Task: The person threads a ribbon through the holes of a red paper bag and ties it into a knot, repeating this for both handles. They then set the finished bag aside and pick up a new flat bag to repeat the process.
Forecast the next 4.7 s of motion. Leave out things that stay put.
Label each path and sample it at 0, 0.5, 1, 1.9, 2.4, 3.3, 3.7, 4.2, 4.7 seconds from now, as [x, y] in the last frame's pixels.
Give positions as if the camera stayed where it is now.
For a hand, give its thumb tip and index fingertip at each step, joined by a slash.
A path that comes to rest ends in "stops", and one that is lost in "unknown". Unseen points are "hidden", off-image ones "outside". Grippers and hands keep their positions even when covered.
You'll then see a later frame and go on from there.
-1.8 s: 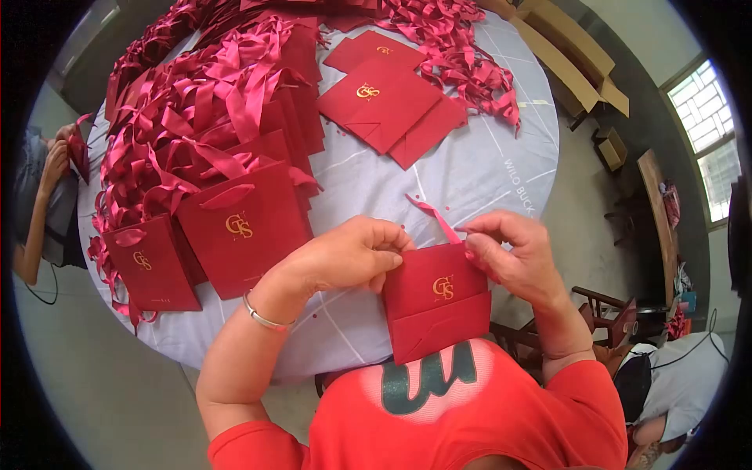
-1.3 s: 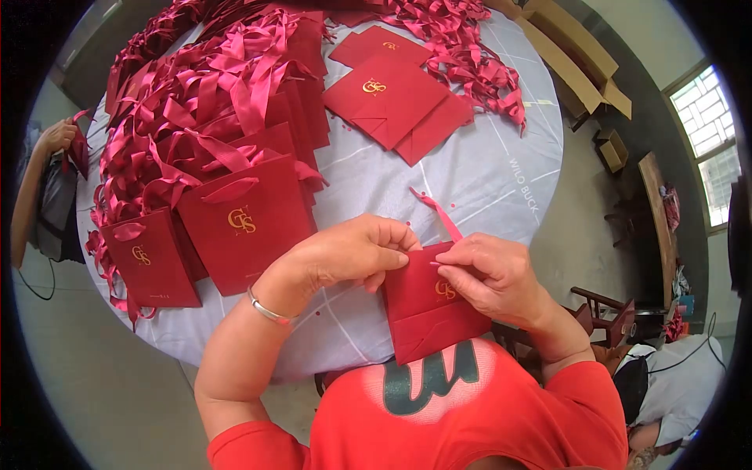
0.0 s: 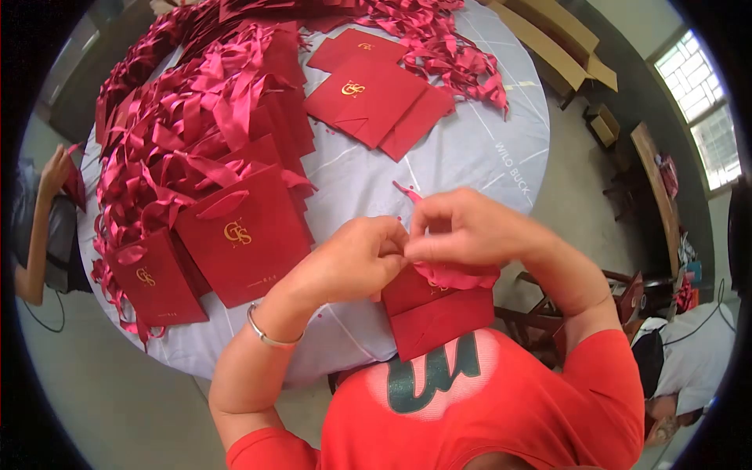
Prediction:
red paper bag with gold logo: [438, 303] [455, 292] [456, 290] [448, 296] [452, 293] [445, 298] [446, 295] [463, 60] [428, 231]
pink satin ribbon: [456, 276] [486, 269] [456, 269] [444, 268] [447, 264] [432, 234] [431, 228] [418, 188] [400, 142]
left hand: [402, 265]/[410, 262] [407, 268]/[398, 255] [410, 271]/[402, 256] [406, 266]/[403, 252] [410, 266]/[408, 251] [404, 261]/[403, 252] [403, 251]/[403, 251] [396, 210]/[400, 203] [342, 217]/[342, 212]
right hand: [417, 256]/[423, 247] [417, 256]/[405, 250] [406, 195]/[407, 184] [408, 201]/[406, 190] [406, 198]/[410, 192] [463, 153]/[460, 151] [479, 320]/[475, 306] [496, 99]/[508, 67] [420, 297]/[406, 272]

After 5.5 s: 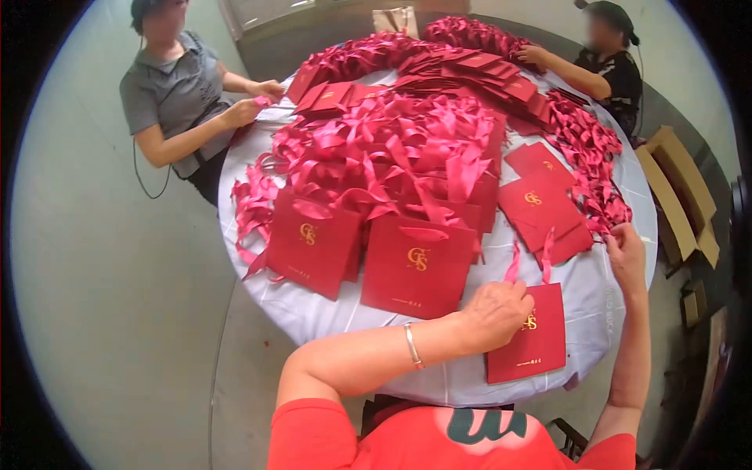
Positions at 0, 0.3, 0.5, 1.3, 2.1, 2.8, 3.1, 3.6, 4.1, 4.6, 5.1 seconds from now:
red paper bag with gold logo: [525, 333] [526, 333] [523, 338] [512, 367] [517, 364] [520, 361] [520, 361] [513, 369] [523, 370] [521, 376] [516, 378]
pink satin ribbon: [545, 258] [547, 257] [546, 262] [540, 295] [541, 293] [544, 292] [544, 292] [541, 298] [545, 292] [541, 291] [543, 302]
pink satin ribbon: [611, 228] [620, 212] [638, 226] [601, 322] [600, 325] [603, 323] [602, 323] [600, 326] [562, 347] [562, 360] [562, 353]
left hand: [515, 314]/[517, 308] [518, 314]/[527, 305] [534, 314]/[531, 297] [524, 328]/[522, 325] [523, 330]/[525, 323] [525, 323]/[533, 329] [526, 326]/[536, 330] [525, 327]/[532, 326] [541, 340]/[536, 330] [535, 349]/[534, 334] [538, 349]/[530, 336]
right hand: [609, 237]/[613, 238] [657, 223]/[652, 215] [691, 222]/[692, 197] [559, 327]/[554, 319] [542, 346]/[550, 339] [551, 340]/[557, 333] [548, 340]/[553, 332] [540, 349]/[544, 343] [552, 322]/[549, 323] [535, 340]/[530, 333] [544, 270]/[549, 266]

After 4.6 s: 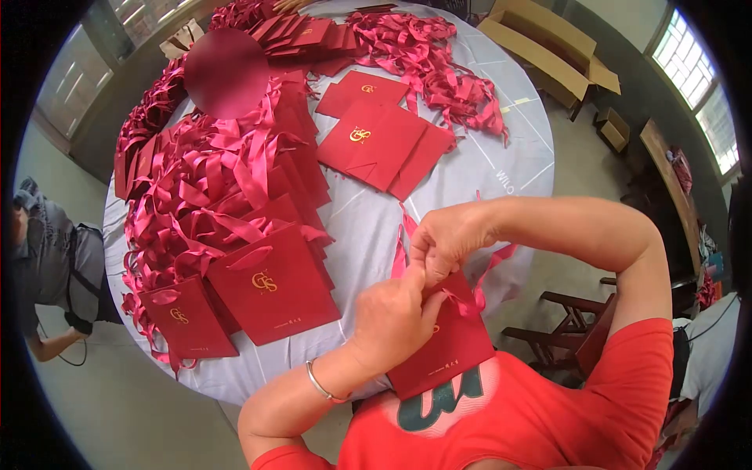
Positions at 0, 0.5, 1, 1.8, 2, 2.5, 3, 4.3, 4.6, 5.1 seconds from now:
pink satin ribbon: [405, 235] [416, 244] [415, 243] [414, 242] [413, 242] [410, 239] [401, 249] [402, 250] stops
pink satin ribbon: [479, 288] [478, 276] [476, 277] [487, 312] [481, 286] [440, 290] [429, 252] [426, 247] stops
left hand: [438, 296]/[424, 284] [441, 295]/[423, 287] [432, 289]/[421, 279] [427, 285]/[419, 285] [427, 285]/[419, 285] [416, 286]/[419, 272] [393, 296]/[401, 283] [404, 292]/[406, 296] stops
right hand: [433, 286]/[426, 279] [404, 205]/[407, 198] [437, 224]/[435, 207] [548, 348]/[526, 334] [523, 325]/[498, 300] [453, 287]/[445, 283] [451, 281]/[445, 273] [437, 299]/[432, 290] [431, 302]/[427, 295] [435, 303]/[428, 299]

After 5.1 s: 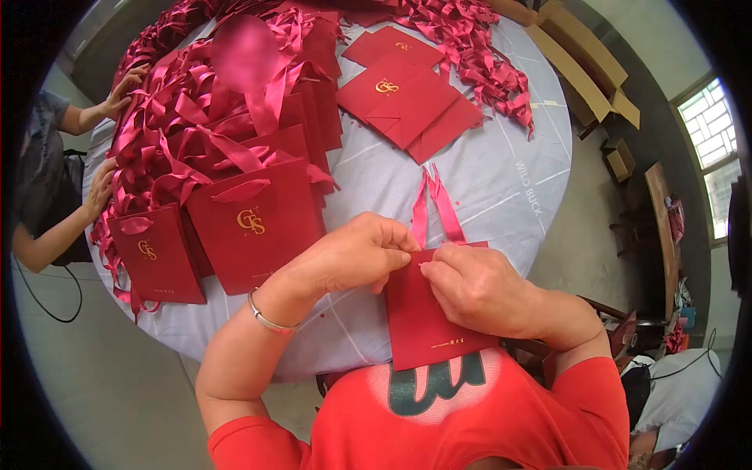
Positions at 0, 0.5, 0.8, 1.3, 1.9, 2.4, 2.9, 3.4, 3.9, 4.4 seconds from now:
red paper bag with gold logo: [441, 305] [442, 306] [453, 306] [453, 303] [451, 305] [450, 306] [450, 307] [458, 305] [487, 307] [492, 311]
pink satin ribbon: [421, 211] [423, 211] [428, 211] [424, 211] [422, 210] [423, 211] [427, 212] [429, 204] [448, 214] [466, 224]
pink satin ribbon: [448, 216] [452, 217] [457, 207] [453, 209] [450, 207] [452, 215] [454, 216] [448, 204] [494, 290] [463, 267]
left hand: [406, 258]/[413, 262] [409, 255]/[416, 260] [415, 256]/[425, 257] [419, 259]/[427, 262] [414, 258]/[423, 264] [413, 258]/[422, 263] [414, 260]/[422, 266] [424, 266]/[423, 264] [436, 276]/[424, 271] [441, 289]/[426, 275]
right hand: [441, 279]/[435, 273] [432, 274]/[430, 267] [446, 269]/[447, 266] [460, 249]/[460, 242] [460, 249]/[459, 241] [442, 276]/[441, 270] [438, 274]/[435, 269] [440, 259]/[434, 249] [440, 266]/[429, 258] [417, 171]/[418, 154]

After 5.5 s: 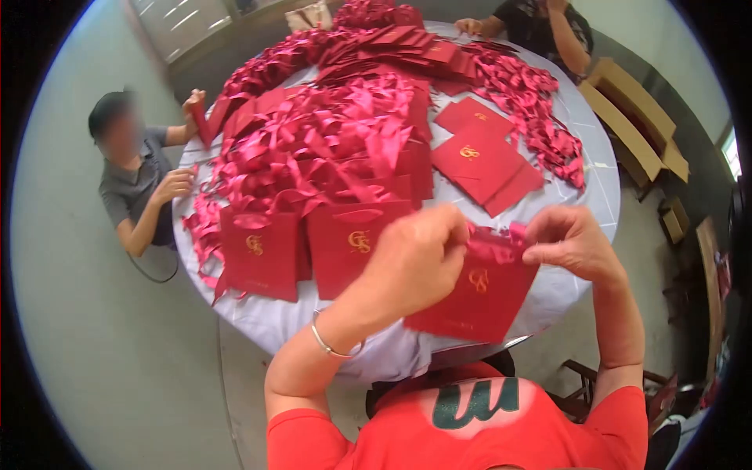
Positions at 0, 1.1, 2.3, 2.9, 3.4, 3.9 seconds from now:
red paper bag with gold logo: [472, 288] [355, 260] [361, 243] stops
pink satin ribbon: [491, 250] [346, 226] [353, 211] stops
red paper bag with gold logo: [475, 160] [474, 162] [481, 167] [495, 264] [497, 277] [495, 274]
pink satin ribbon: hidden hidden hidden hidden [551, 151] [585, 148]
left hand: [458, 245]/[455, 235] [380, 317]/[375, 244] [428, 260]/[430, 220] [504, 240]/[499, 221] [493, 252]/[494, 243] [512, 255]/[512, 244]
right hand: [525, 256]/[527, 239] [499, 194]/[508, 173] [491, 201]/[499, 156] [499, 298]/[514, 263] [553, 167]/[547, 160] [592, 147]/[588, 150]

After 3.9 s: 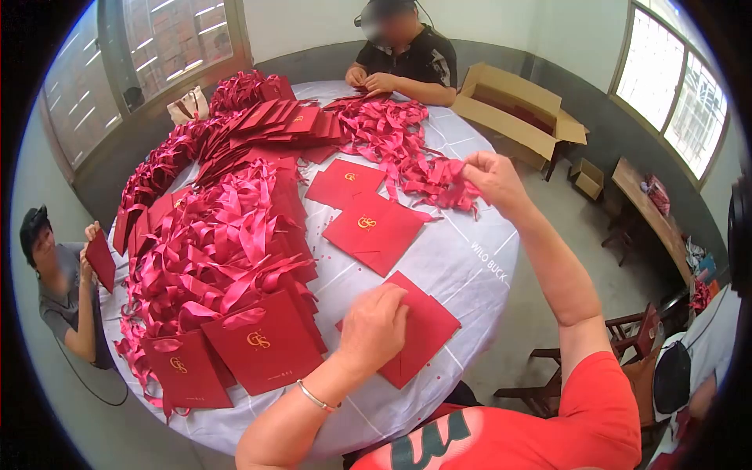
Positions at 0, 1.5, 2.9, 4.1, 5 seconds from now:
red paper bag with gold logo: [399, 329] [390, 334] [405, 355] [408, 363] [411, 367]
pink satin ribbon: [454, 174] [424, 306] [464, 277] [462, 280] [466, 282]
left hand: [404, 310]/[400, 300] [419, 320]/[405, 303] [393, 323]/[400, 319] [401, 335]/[414, 325] [409, 334]/[417, 326]
right hand: [461, 170]/[458, 173] [431, 265]/[424, 258] [424, 328]/[427, 318] [424, 325]/[424, 317] [419, 328]/[422, 322]

